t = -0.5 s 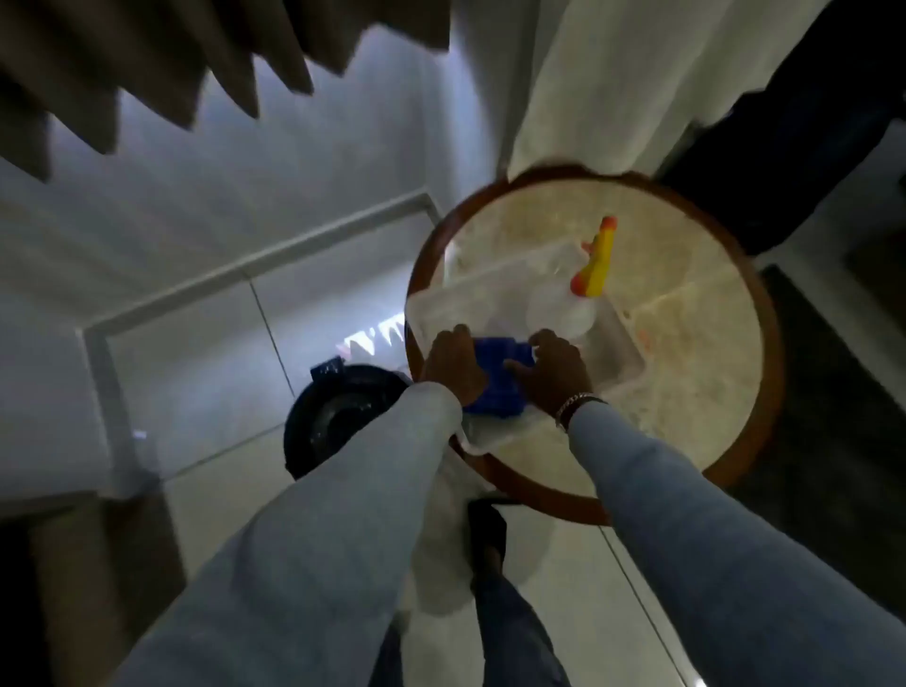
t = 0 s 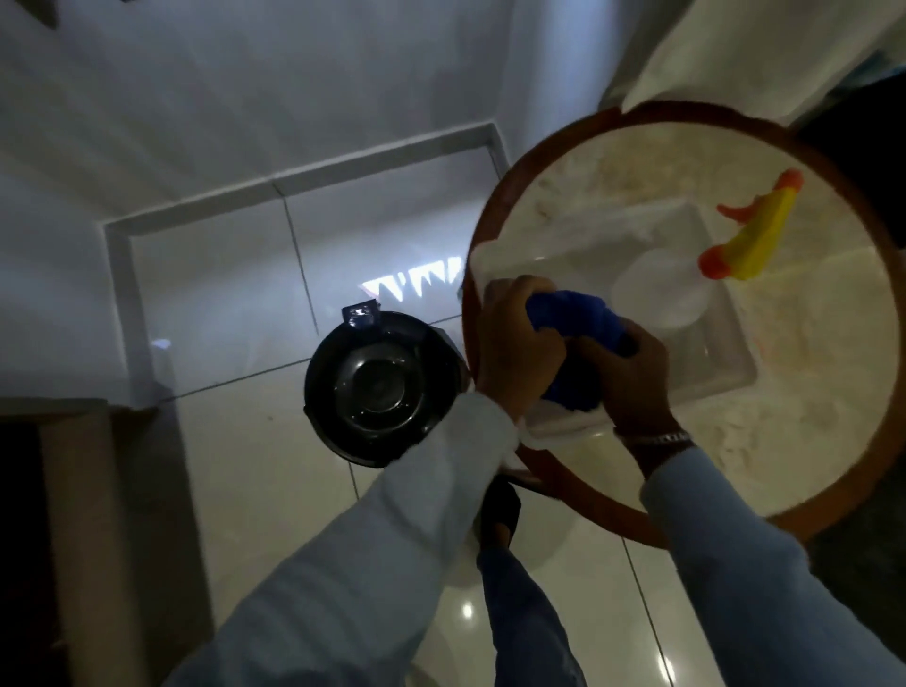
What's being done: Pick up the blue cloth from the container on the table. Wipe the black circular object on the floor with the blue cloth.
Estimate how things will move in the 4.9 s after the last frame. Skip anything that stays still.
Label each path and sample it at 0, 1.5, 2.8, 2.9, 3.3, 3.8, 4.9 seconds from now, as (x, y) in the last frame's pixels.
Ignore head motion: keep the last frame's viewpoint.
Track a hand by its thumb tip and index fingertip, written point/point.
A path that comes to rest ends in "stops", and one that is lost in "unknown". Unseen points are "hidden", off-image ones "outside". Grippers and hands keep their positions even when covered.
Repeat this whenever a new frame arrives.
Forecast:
blue cloth: (573, 344) (392, 375) (368, 385) (390, 383) (357, 404) (366, 395) (372, 402)
left hand: (545, 333)/(550, 290) (363, 439)/(349, 352) (361, 433)/(326, 350) (360, 431)/(324, 349) (353, 431)/(325, 350) (386, 413)/(382, 375) (387, 423)/(390, 387)
right hand: (573, 337)/(582, 333) (360, 383)/(377, 347) (345, 399)/(349, 366) (369, 392)/(375, 362) (352, 411)/(351, 377) (401, 360)/(396, 334) (398, 361)/(395, 336)

